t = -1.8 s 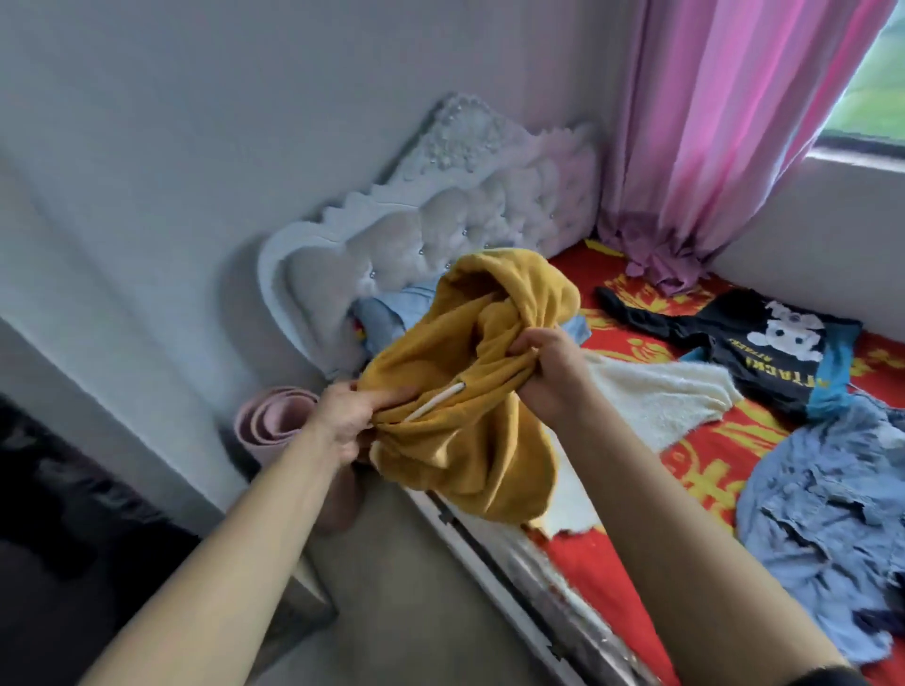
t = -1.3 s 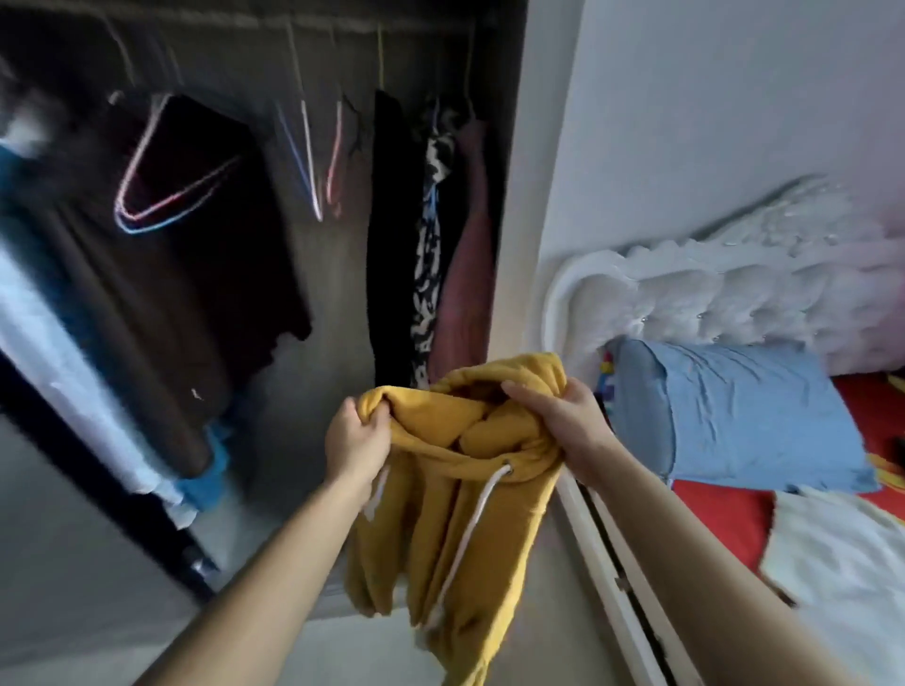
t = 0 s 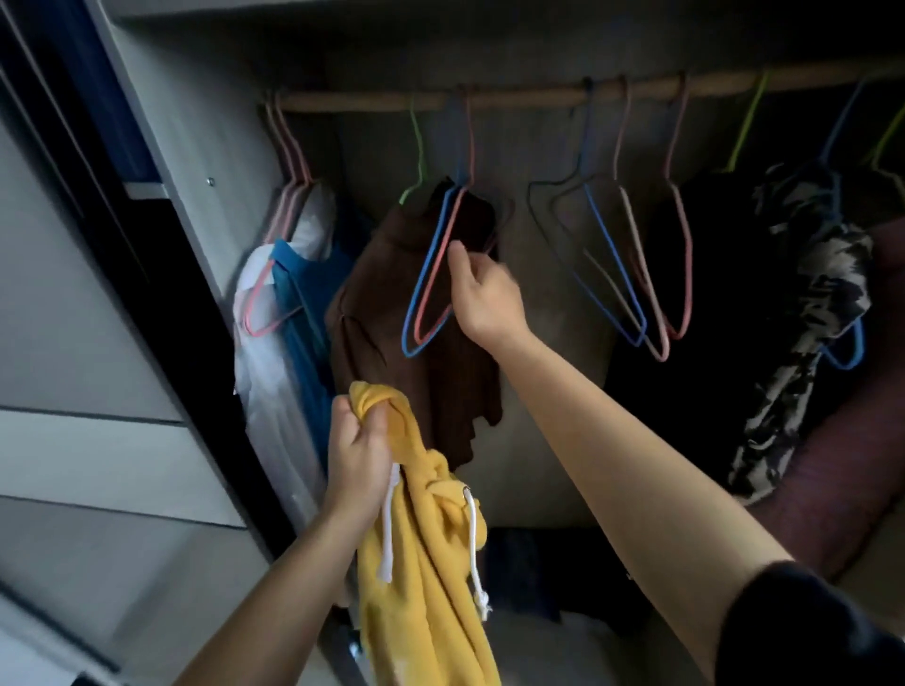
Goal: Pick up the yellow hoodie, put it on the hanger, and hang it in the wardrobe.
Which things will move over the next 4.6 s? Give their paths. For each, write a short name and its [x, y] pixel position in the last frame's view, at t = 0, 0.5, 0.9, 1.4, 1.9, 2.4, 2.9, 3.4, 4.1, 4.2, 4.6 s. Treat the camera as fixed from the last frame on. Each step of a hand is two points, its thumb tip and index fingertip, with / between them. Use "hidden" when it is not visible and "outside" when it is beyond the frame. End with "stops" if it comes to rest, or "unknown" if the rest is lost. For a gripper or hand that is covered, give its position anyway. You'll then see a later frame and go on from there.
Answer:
yellow hoodie: [421, 545] [355, 548] [407, 567] [472, 597] [438, 590] [439, 598] [457, 613] [467, 594] [546, 550] [559, 543] [549, 527]
pink hanger: [452, 262] [426, 224] [533, 477] [624, 555] [680, 633] outside outside [616, 683] [587, 591] [607, 568] [661, 574]
left hand: [376, 399]/[379, 407] [364, 394]/[365, 397] [390, 418]/[390, 418] [439, 434]/[438, 429] [410, 427]/[407, 448] [426, 425]/[419, 453] [438, 432]/[437, 441] [473, 429]/[478, 432] [523, 476]/[531, 469] [522, 484]/[532, 473] [581, 487]/[589, 473]
right hand: [456, 248]/[451, 285] [497, 259]/[494, 267] [578, 409]/[574, 453] [638, 475]/[631, 512] [632, 497]/[613, 534] [581, 538]/[576, 588] [644, 546]/[635, 588] [562, 531]/[550, 575] [585, 455]/[559, 459] [617, 439]/[593, 451] [634, 423]/[612, 433]

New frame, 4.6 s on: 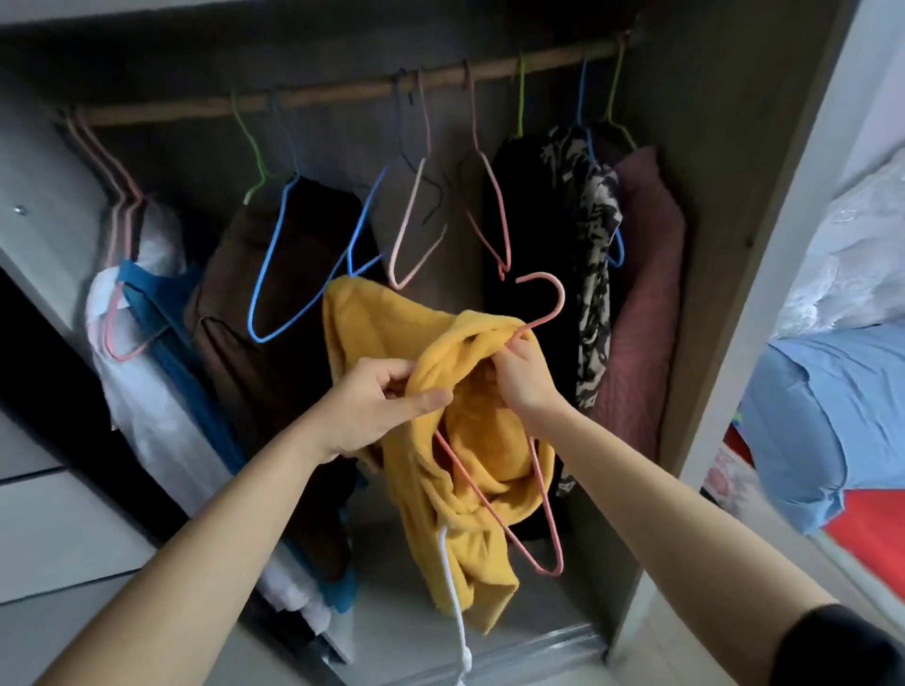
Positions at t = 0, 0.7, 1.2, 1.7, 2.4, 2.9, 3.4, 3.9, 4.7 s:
yellow hoodie: [438, 431] [432, 490] [410, 466] [412, 443] [438, 459] [434, 441] [426, 448] [431, 468] [477, 493]
pink hanger: [488, 403] [470, 411] [465, 352] [429, 354] [427, 357] [426, 344] [423, 344] [436, 372] [490, 397]
left hand: [445, 384]/[454, 378] [430, 365]/[423, 377] [398, 323]/[404, 346] [361, 322]/[357, 353] [372, 341]/[370, 362] [367, 327]/[364, 353] [369, 330]/[357, 361] [379, 342]/[387, 371] [446, 373]/[441, 398]
right hand: [486, 339]/[471, 350] [472, 349]/[475, 373] [476, 480]/[478, 431] [507, 478]/[522, 460] [552, 422]/[569, 409] [573, 415]/[568, 359] [584, 396]/[564, 355] [579, 414]/[555, 413] [490, 390]/[493, 395]

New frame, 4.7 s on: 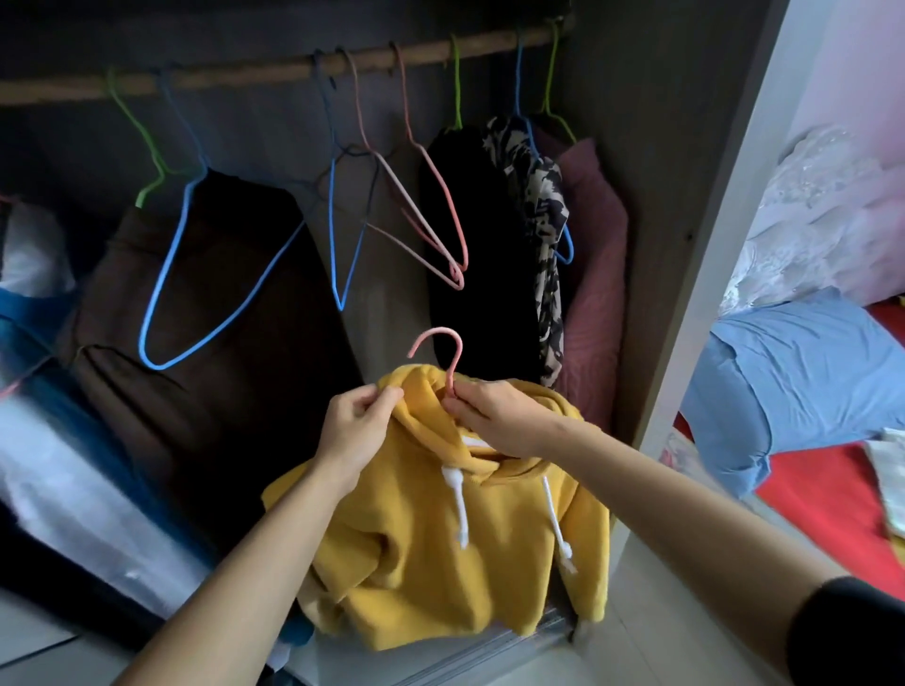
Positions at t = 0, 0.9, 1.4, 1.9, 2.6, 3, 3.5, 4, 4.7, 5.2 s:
yellow hoodie: [438, 516] [426, 544] [417, 515] [426, 514] [473, 530] [536, 470] [504, 395] [425, 305] [511, 291] [481, 306]
pink hanger: [445, 410] [416, 426] [430, 434] [399, 433] [502, 381] [535, 347] [470, 278] [425, 98] [486, 140] [489, 139]
pale pink hanger: [403, 223] [403, 223] [403, 223] [403, 223] [403, 223] [412, 218] [360, 233] [313, 249] [355, 231] [304, 245]
pink hanger: [431, 212] [431, 212] [431, 212] [431, 212] [431, 212] [443, 210] [368, 233] [319, 241] [363, 223] [329, 220]
left hand: [396, 389]/[393, 415] [400, 435]/[398, 419] [343, 370]/[346, 344] [334, 338]/[338, 338] [422, 327]/[424, 336] [408, 229]/[455, 158] [378, 210]/[363, 203] [303, 225]/[325, 195] [328, 221]/[359, 208] [423, 286]/[422, 263]
right hand: [445, 404]/[449, 407] [411, 418]/[440, 419] [424, 417]/[456, 432] [387, 427]/[415, 436] [492, 359]/[533, 396] [516, 324]/[529, 358] [460, 258]/[460, 283] [424, 80]/[413, 81] [487, 134]/[489, 141] [553, 314]/[570, 281]

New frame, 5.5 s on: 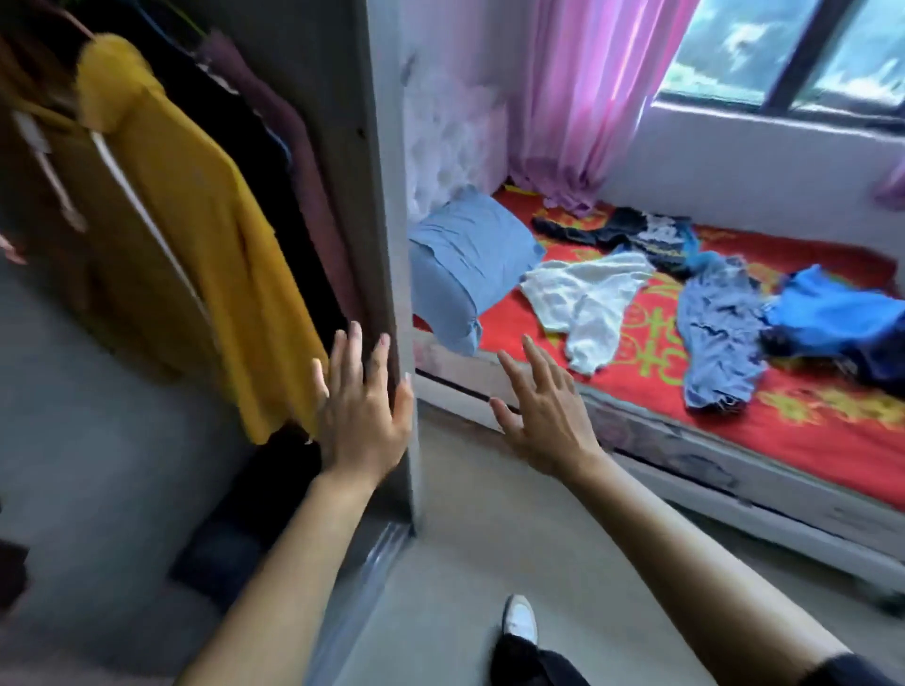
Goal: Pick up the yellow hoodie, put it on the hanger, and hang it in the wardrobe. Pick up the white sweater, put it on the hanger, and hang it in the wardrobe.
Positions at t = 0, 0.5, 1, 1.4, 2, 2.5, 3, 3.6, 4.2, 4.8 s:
white fuzzy sweater: [587, 300] [587, 300] [587, 300] [587, 300] [587, 300] [604, 313] [618, 331] [625, 342] [628, 335] [648, 292]
left hand: [405, 380]/[383, 343] [666, 351]/[647, 314] [689, 300]/[677, 274] [640, 279]/[625, 265] [585, 315]/[569, 307] [625, 351]/[619, 351] [610, 316]/[595, 311] [612, 344]/[605, 347] [644, 337]/[650, 337] [646, 261]/[653, 263]
right hand: [496, 401]/[507, 351] [746, 380]/[785, 340] [764, 332]/[792, 301] [719, 309]/[738, 291] [615, 344]/[619, 352] [664, 356]/[661, 364] [649, 339]/[656, 343] [663, 381]/[662, 373] [677, 358]/[673, 379] [638, 268]/[622, 264]

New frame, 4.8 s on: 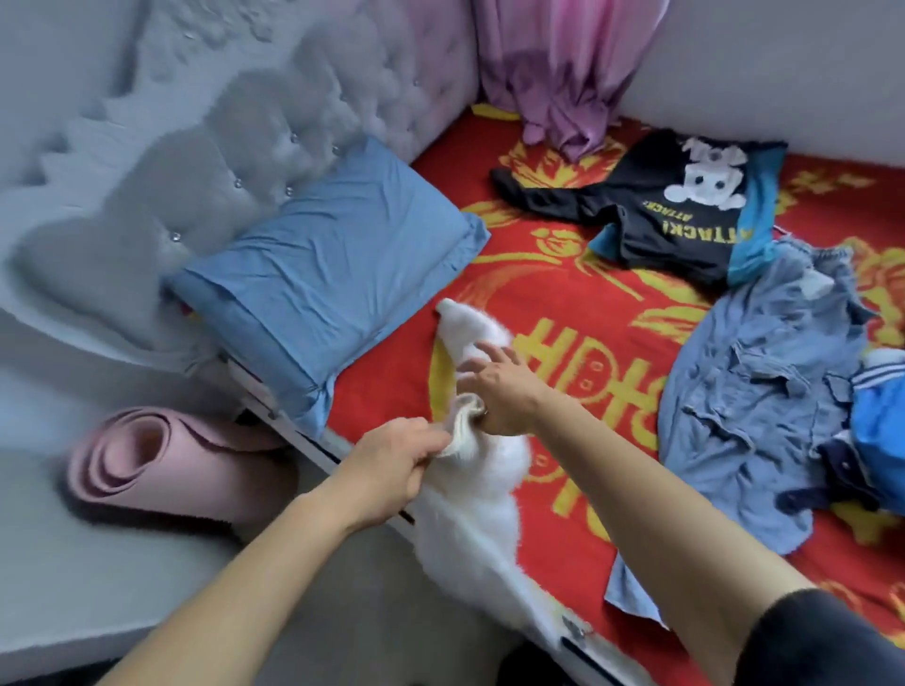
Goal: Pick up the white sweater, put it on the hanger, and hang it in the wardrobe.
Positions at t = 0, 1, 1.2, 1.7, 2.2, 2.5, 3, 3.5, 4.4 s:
white fuzzy sweater: [478, 474] outside hidden hidden hidden hidden outside hidden outside

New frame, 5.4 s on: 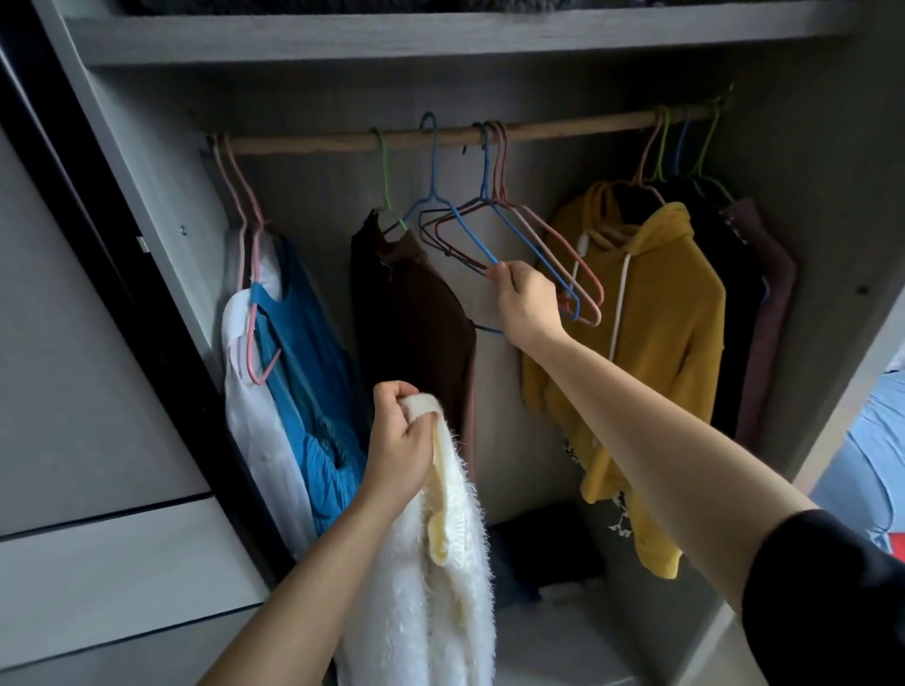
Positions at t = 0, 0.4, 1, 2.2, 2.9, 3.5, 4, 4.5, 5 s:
white fuzzy sweater: [424, 559] [448, 564] [465, 612] outside outside outside outside outside outside
blue hanger: [452, 248] [492, 300] [590, 618] outside outside outside outside outside outside
left hand: [424, 413]/[418, 398] [422, 423]/[419, 408] [486, 465]/[480, 447] outside outside [903, 601]/[884, 591] outside/[881, 615] outside outside
right hand: [501, 263]/[489, 273] [527, 389]/[541, 414] [616, 556]/[599, 560] outside outside outside outside outside outside

